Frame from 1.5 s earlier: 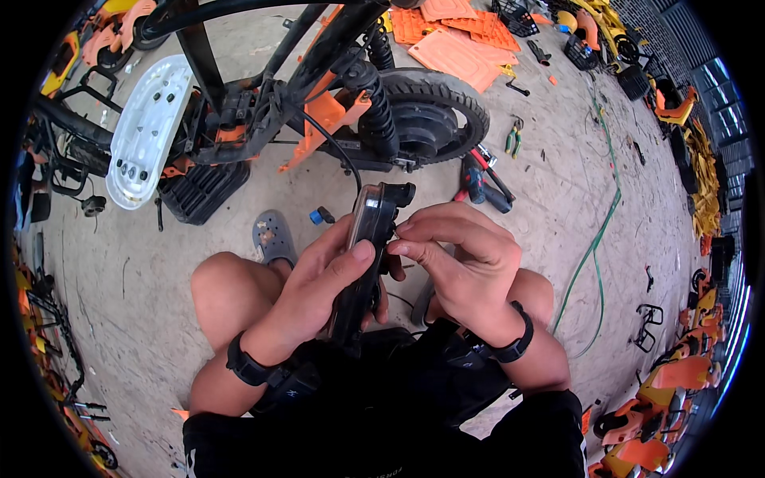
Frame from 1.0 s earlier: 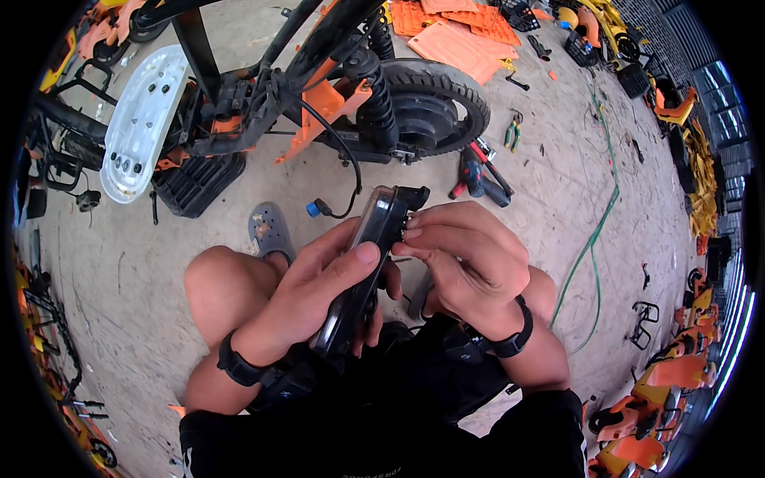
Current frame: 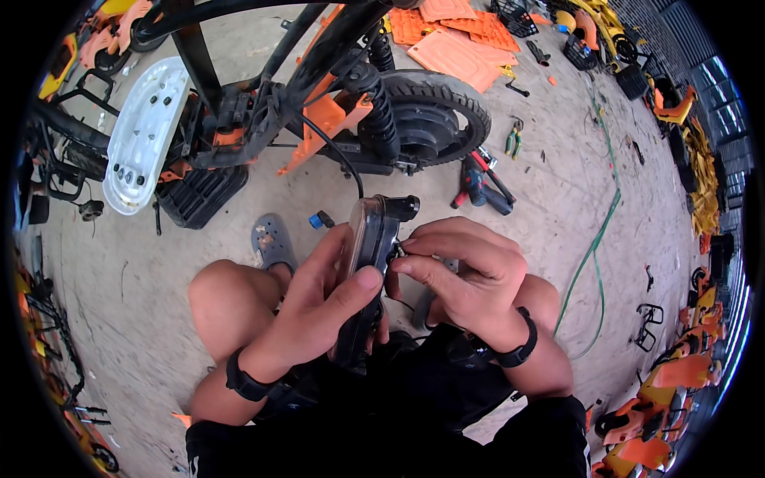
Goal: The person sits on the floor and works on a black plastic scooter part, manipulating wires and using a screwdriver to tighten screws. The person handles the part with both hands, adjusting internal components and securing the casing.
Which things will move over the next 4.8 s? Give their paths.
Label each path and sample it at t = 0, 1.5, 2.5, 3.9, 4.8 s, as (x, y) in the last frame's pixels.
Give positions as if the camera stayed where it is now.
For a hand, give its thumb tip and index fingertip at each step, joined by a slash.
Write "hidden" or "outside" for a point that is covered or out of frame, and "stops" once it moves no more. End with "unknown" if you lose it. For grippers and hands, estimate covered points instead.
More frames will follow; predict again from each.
black plastic scooter light housing: (367, 272) (352, 228) (353, 230) (354, 239) (346, 247)
left hand: (378, 274)/(384, 244) (372, 261)/(316, 213) (366, 261)/(315, 216) (381, 253)/(342, 212) (387, 262)/(346, 224)
right hand: (400, 263)/(408, 246) (367, 287)/(375, 268) (373, 284)/(372, 265) (374, 261)/(382, 245) (376, 256)/(376, 242)

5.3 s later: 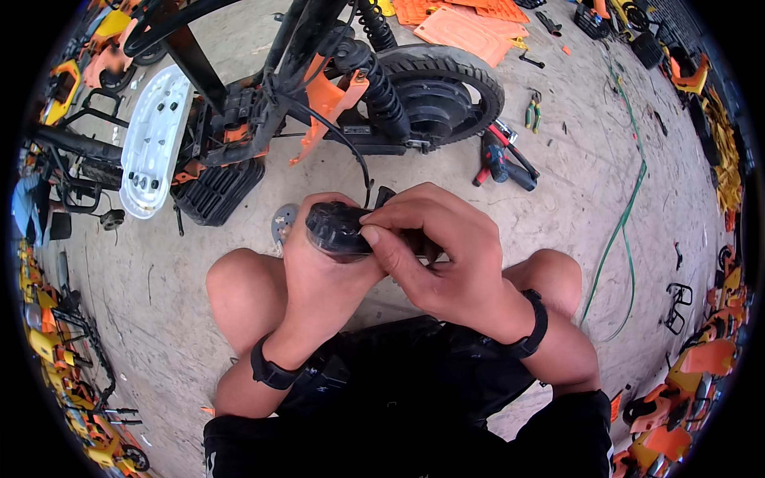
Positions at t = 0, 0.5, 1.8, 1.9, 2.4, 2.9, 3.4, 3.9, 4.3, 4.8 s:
black plastic scooter light housing: (349, 231) (349, 230) (350, 241) (351, 243) (347, 238) (350, 238) (352, 245) (362, 252) stops
small silver screw: hidden (362, 232) (361, 239) (364, 241) (363, 246) (369, 240) (371, 251) (375, 245) stops
left hand: (397, 245)/(356, 208) (397, 246)/(354, 209) (388, 260)/(349, 221) (392, 263)/(353, 224) (389, 258)/(351, 223) (391, 258)/(352, 222) (393, 269)/(358, 232) (400, 280)/(372, 253) (402, 280)/(377, 253) (399, 279)/(367, 250)
right hand: (374, 237)/(376, 221) (377, 247)/(379, 225) (375, 251)/(374, 232) (376, 250)/(375, 230) (378, 254)/(373, 236) (380, 251)/(378, 229) (383, 255)/(380, 239) (387, 253)/(380, 235) (388, 247)/(385, 231) (386, 254)/(383, 239)

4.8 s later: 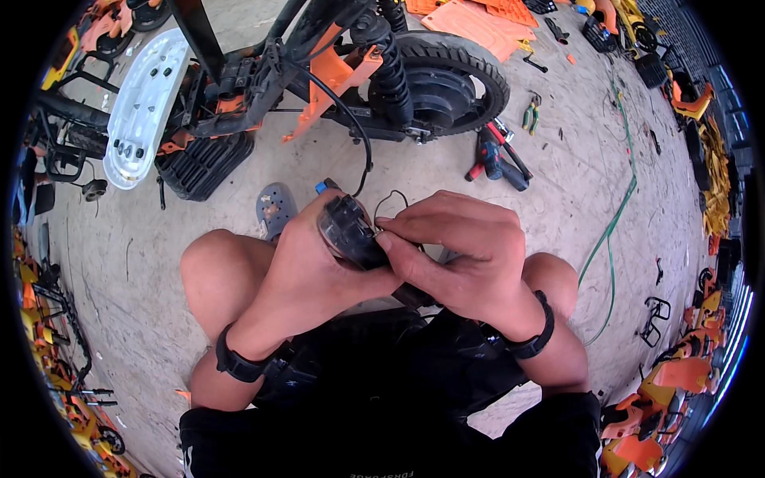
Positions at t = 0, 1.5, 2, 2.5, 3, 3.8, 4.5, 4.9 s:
black plastic scooter light housing: (362, 243) (375, 268) (370, 244) (355, 228) (355, 226) (355, 229) (355, 228) (343, 223)
small silver screw: (379, 231) (388, 241) (394, 241) hidden hidden hidden hidden hidden
left hand: (399, 271)/(367, 237) (409, 300)/(390, 252) (401, 276)/(366, 233) (396, 258)/(352, 214) (382, 243)/(343, 204) (388, 248)/(348, 205) (390, 247)/(348, 205) (386, 249)/(338, 198)
right hand: (390, 243)/(389, 226) (396, 249)/(391, 226) (404, 249)/(398, 228) (387, 256)/(394, 230) (395, 248)/(396, 232) (392, 252)/(399, 240) (397, 253)/(403, 241) (382, 250)/(386, 228)

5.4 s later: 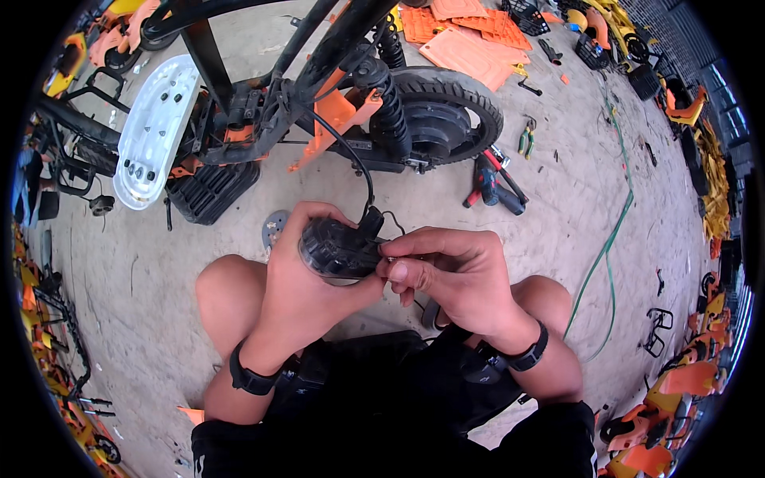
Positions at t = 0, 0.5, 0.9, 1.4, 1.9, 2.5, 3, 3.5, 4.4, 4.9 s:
black plastic scooter light housing: (342, 249) (341, 259) (348, 263) (331, 267) (330, 266) (331, 259) (327, 270) (332, 275) (329, 270) (325, 263)
small silver screw: (390, 259) (408, 248) (413, 248) (402, 253) (387, 257) (395, 244) (381, 251) (386, 257) hidden hidden
left hand: (383, 272)/(346, 225) (358, 271)/(349, 231) (365, 276)/(360, 240) (373, 261)/(352, 240) (381, 265)/(356, 243) (370, 255)/(350, 234) (371, 262)/(352, 236) (378, 269)/(359, 241) (373, 267)/(353, 239) (368, 257)/(348, 234)
right hand: (395, 267)/(381, 247) (414, 253)/(395, 231) (419, 252)/(407, 234) (410, 258)/(402, 240) (395, 265)/(391, 249) (402, 260)/(399, 231) (396, 260)/(396, 244) (401, 263)/(402, 254) (413, 251)/(414, 244) (430, 225)/(424, 206)

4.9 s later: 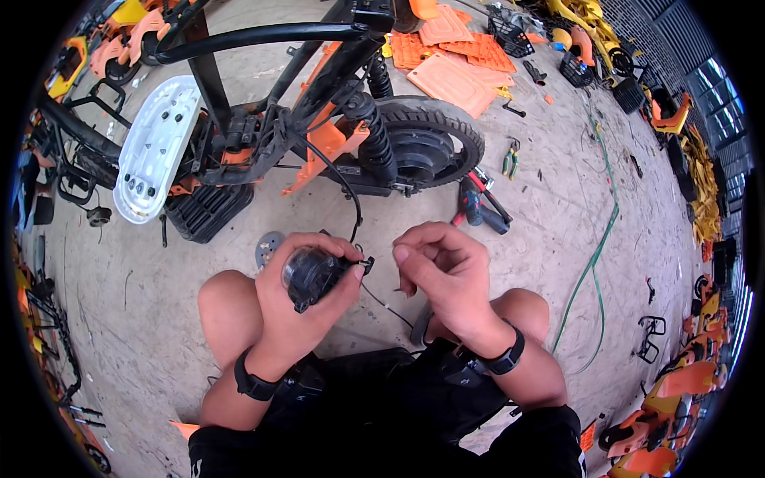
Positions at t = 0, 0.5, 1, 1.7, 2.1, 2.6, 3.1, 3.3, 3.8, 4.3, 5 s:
black plastic scooter light housing: (318, 276) (331, 275) (345, 288) (351, 297) (347, 295) (352, 294) (359, 301) stops
small silver screw: hidden hidden hidden (386, 280) (372, 289) (365, 271) (368, 268) (369, 268) (368, 272) (367, 266) (366, 265)
left hand: (356, 272)/(339, 250) (360, 264)/(346, 248) (302, 218)/(358, 242) (310, 209)/(373, 249) (299, 210)/(368, 243) (314, 218)/(360, 235) (322, 226)/(363, 243) (337, 227)/(359, 243) (344, 231)/(364, 254) (341, 230)/(358, 252) (348, 232)/(356, 252)
right hand: (411, 243)/(406, 226) (376, 280)/(368, 255) (406, 259)/(409, 233) (388, 289)/(386, 269) (374, 296)/(372, 278) (370, 278)/(371, 261) (370, 278)/(374, 262) (375, 276)/(378, 262) (377, 276)/(377, 265) (369, 273)/(369, 260) (376, 263)/(366, 263)

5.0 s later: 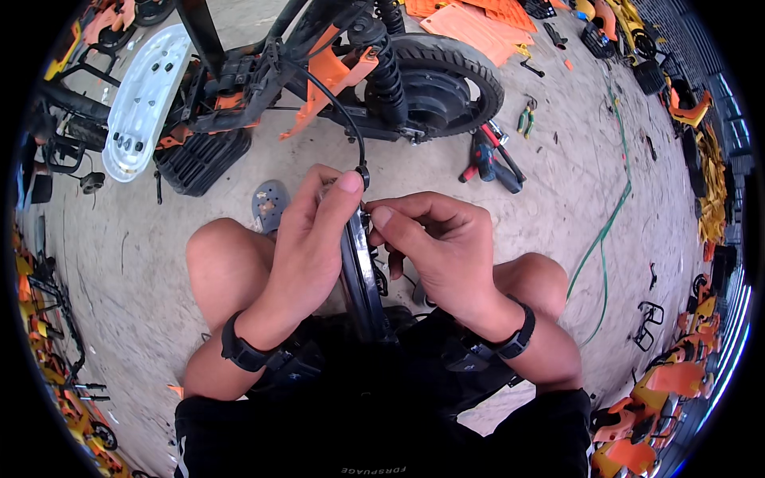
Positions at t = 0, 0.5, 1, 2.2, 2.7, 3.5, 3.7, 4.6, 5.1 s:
small silver screw: (367, 214) (368, 215) (364, 214) (364, 222) (365, 219) (366, 221) (365, 222) (368, 227) (368, 232)
left hand: (347, 172)/(356, 198) (342, 175)/(352, 195) (332, 169)/(348, 194) (346, 172)/(358, 192) (328, 164)/(351, 190) (338, 169)/(361, 197) (340, 171)/(362, 197) (341, 172)/(365, 207) (344, 176)/(364, 206)
right hand: (380, 212)/(368, 211) (378, 216)/(370, 213) (376, 219)/(371, 205) (375, 224)/(371, 211) (374, 228)/(373, 211) (376, 234)/(381, 213) (375, 236)/(379, 215) (378, 235)/(386, 220) (378, 237)/(387, 227)

